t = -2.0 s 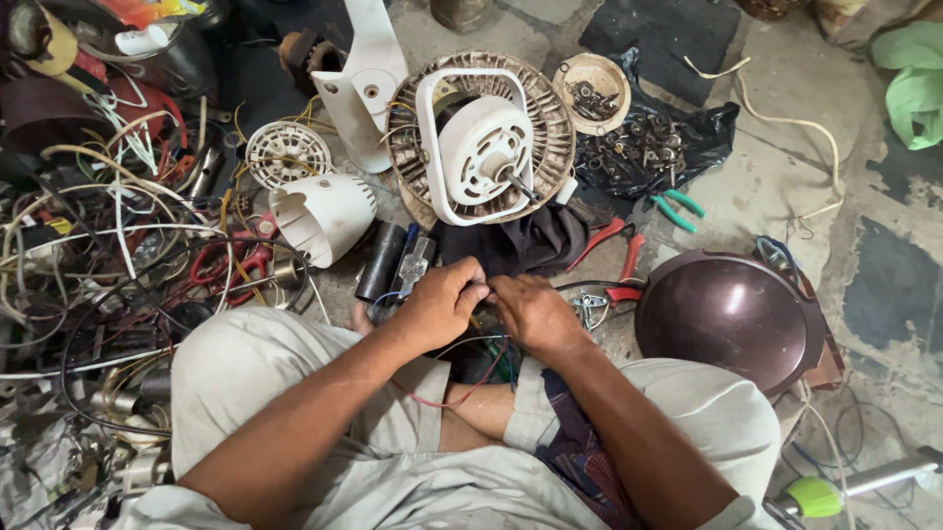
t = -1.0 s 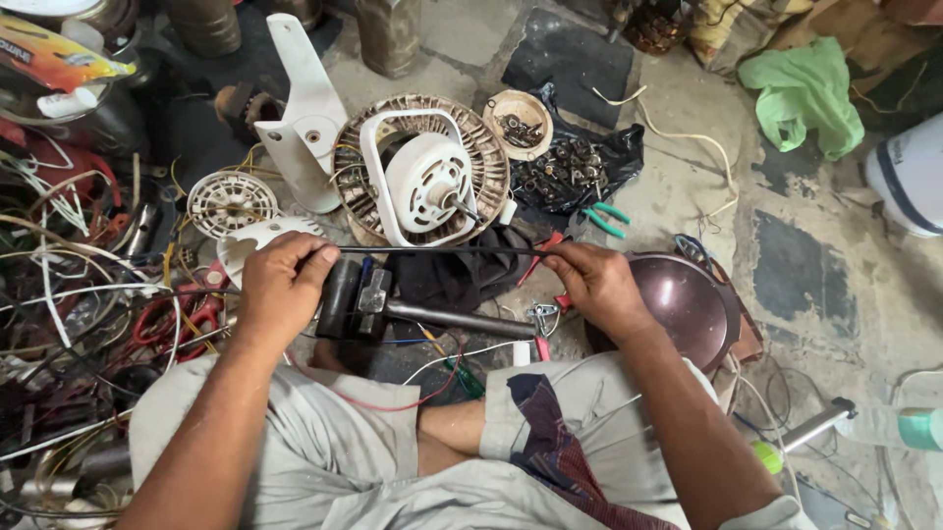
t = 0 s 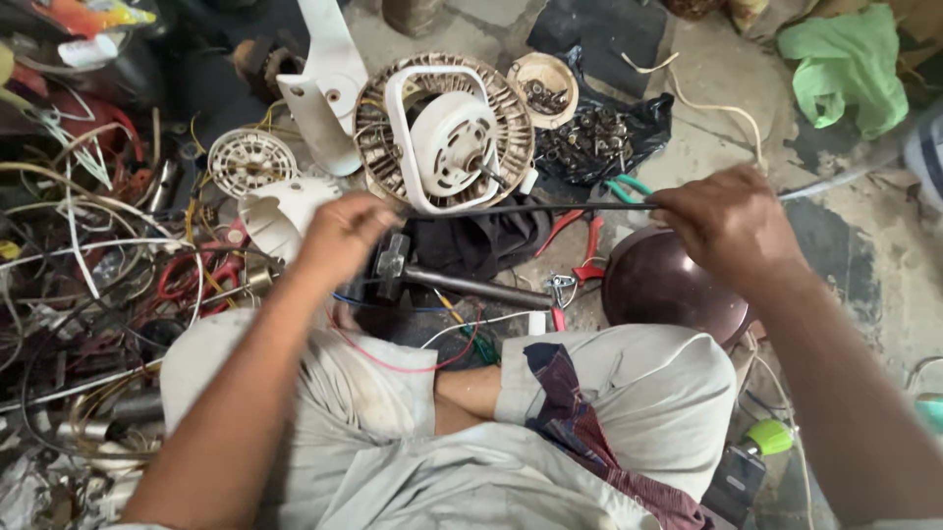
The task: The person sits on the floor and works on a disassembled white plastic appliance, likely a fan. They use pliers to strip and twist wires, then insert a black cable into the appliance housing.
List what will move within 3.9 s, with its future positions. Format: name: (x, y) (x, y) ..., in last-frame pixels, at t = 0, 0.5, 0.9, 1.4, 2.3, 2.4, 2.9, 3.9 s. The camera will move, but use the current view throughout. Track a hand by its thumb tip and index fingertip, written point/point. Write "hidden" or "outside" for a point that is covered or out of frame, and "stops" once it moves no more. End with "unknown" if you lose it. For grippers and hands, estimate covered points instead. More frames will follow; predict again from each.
black sleeved cable with coloured wires: (604, 206) (567, 245) (533, 244) (555, 243) (658, 205) (649, 197) (646, 200) (661, 189)
left hand: (392, 216)/(393, 216) (455, 241)/(452, 247) (458, 238)/(455, 244) (447, 238)/(445, 241) (512, 268)/(503, 268) (518, 274)/(508, 270) (537, 299)/(530, 291) (545, 296)/(536, 300)
right hand: (659, 220)/(652, 210) (598, 261)/(584, 235) (583, 256)/(562, 233) (601, 251)/(598, 245) (649, 254)/(663, 226) (617, 267)/(615, 263) (589, 248)/(575, 265) (615, 244)/(589, 267)

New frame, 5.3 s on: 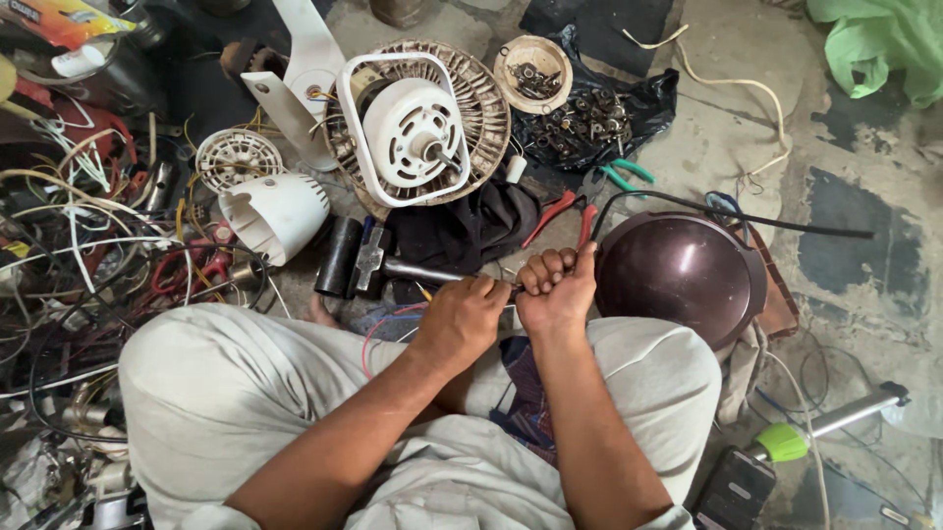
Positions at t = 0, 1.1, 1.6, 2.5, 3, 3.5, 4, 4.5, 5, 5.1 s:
black sleeved cable with coloured wires: (626, 193) (622, 198) (619, 185) (556, 276) (674, 230) (634, 212) (697, 247) (664, 199) (655, 201) (655, 201)
left hand: (493, 308)/(501, 292) (499, 306)/(500, 300) (497, 313)/(500, 305) (497, 320)/(490, 316) (546, 305)/(531, 307) (584, 296)/(590, 273) (637, 298)/(646, 278) (553, 289)/(549, 294) (542, 286)/(531, 291) (542, 285)/(531, 291)
right hand: (596, 242)/(567, 264) (597, 246)/(569, 271) (594, 240)/(563, 268) (622, 214)/(605, 218) (849, 114)/(791, 129) (617, 251)/(609, 245) (737, 232)/(719, 239) (637, 226)/(617, 244) (620, 231)/(593, 251) (623, 231)/(595, 250)

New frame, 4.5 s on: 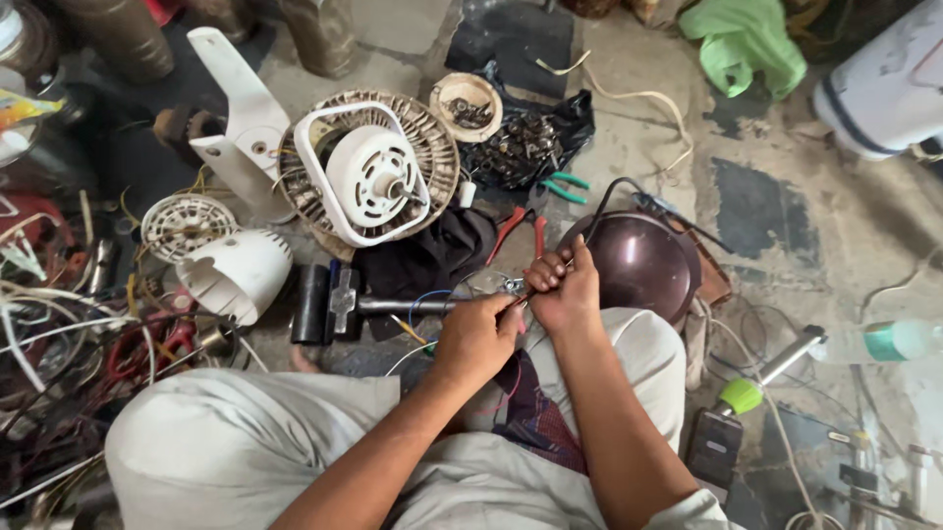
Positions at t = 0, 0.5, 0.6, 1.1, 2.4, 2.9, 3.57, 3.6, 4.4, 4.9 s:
black sleeved cable with coloured wires: (601, 209) (594, 211) (594, 212) (600, 215) (604, 217) (601, 222) (610, 221) (610, 221) (533, 265) (534, 240)
left hand: (519, 307)/(516, 312) (507, 305)/(498, 312) (507, 305)/(498, 312) (508, 306)/(501, 313) (511, 316)/(505, 317) (506, 319)/(503, 317) (507, 324)/(509, 321) (507, 325)/(509, 322) (465, 309)/(453, 313) (469, 274)/(466, 266)
right hand: (582, 236)/(568, 255) (568, 243)/(548, 265) (570, 243)/(549, 264) (578, 245)/(554, 269) (584, 246)/(559, 272) (582, 248)/(557, 275) (588, 247)/(560, 274) (587, 247)/(559, 274) (571, 227)/(556, 229) (578, 209)/(574, 209)

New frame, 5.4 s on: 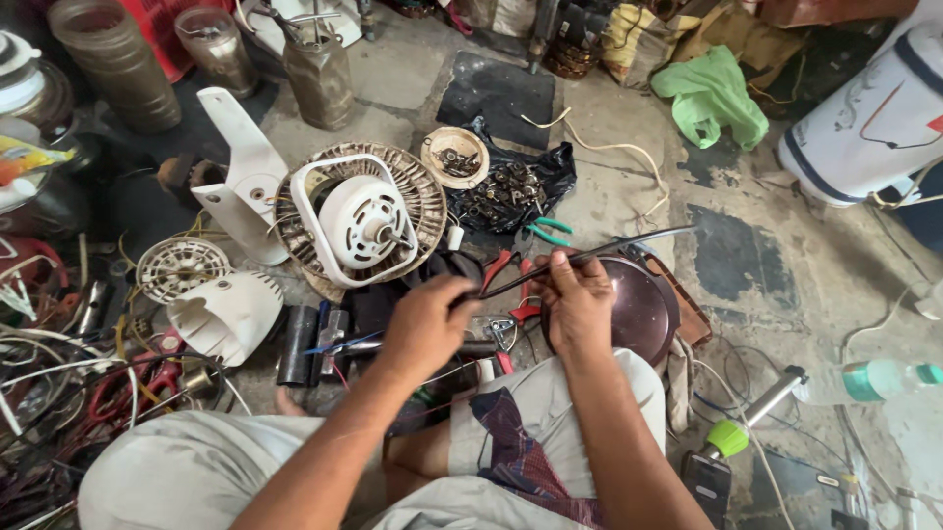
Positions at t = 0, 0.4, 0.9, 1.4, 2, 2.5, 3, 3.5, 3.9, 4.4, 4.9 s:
black sleeved cable with coloured wires: (519, 278) (525, 273) (534, 279) (532, 281) (517, 281) (499, 289) (531, 311) (421, 293) (298, 268) (268, 254) (246, 264)
left hand: (477, 300)/(472, 289) (490, 289)/(487, 280) (513, 287)/(507, 283) (500, 298)/(495, 292) (466, 304)/(460, 298) (471, 301)/(463, 295) (507, 325)/(515, 303) (259, 324)/(250, 323) (160, 288)/(155, 282) (173, 240)/(168, 223) (151, 244)/(148, 225)
right hand: (559, 254)/(558, 253) (561, 254)/(560, 258) (558, 254)/(554, 264) (566, 245)/(560, 253) (566, 249)/(561, 252) (527, 269)/(522, 269) (549, 297)/(541, 311) (555, 262)/(543, 273) (397, 227)/(396, 240) (319, 236)/(332, 254) (295, 238)/(310, 253)

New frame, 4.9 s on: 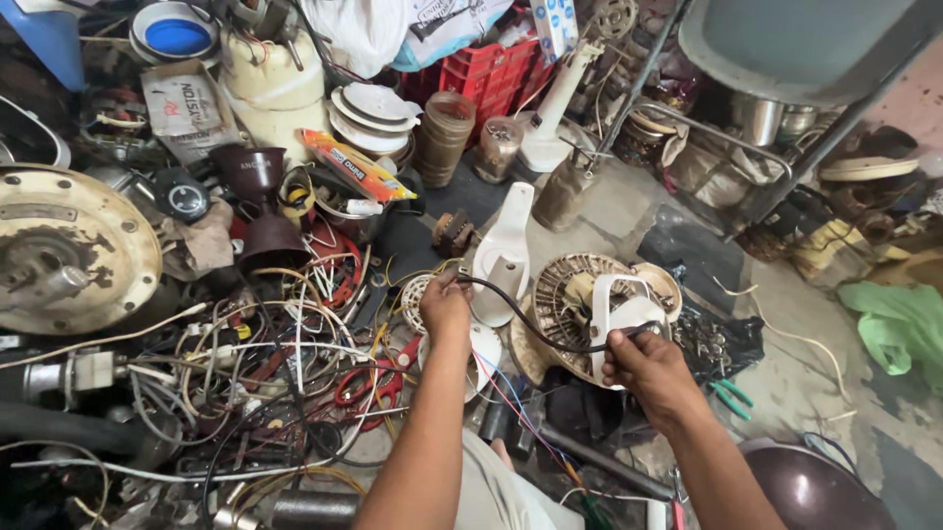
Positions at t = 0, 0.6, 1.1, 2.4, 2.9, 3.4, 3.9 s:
black sleeved cable with coloured wires: (538, 333) (554, 389) (644, 465) (640, 462) (638, 455) (652, 461) (645, 461)
left hand: (458, 285)/(459, 269) (648, 448)/(654, 429) (654, 478)/(653, 464) (630, 469)/(639, 465) (635, 459)/(635, 458) (635, 468)/(648, 459) (648, 468)/(653, 459)
right hand: (615, 335)/(610, 349) (668, 425)/(665, 436) (651, 464)/(641, 466) (667, 456)/(658, 457) (668, 463)/(662, 464) (671, 462)/(663, 463) (651, 465)/(639, 466)

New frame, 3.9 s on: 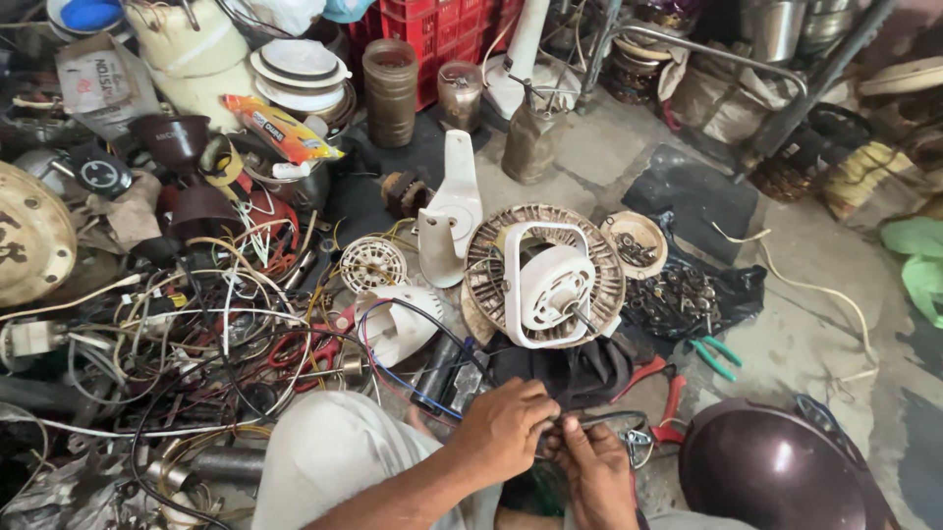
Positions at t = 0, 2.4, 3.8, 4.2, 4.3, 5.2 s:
black sleeved cable with coloured wires: (557, 420) hidden (533, 443) (539, 429) (540, 426) (534, 399)
white plastic U-shaped fan bracket: (448, 221) (394, 149) (403, 195) (421, 202) (420, 199) (421, 240)
left hand: (543, 427)/(548, 418) (410, 195)/(384, 175) (251, 166)/(300, 168) (345, 157)/(374, 183) (344, 154)/(373, 181) (378, 189)/(369, 186)

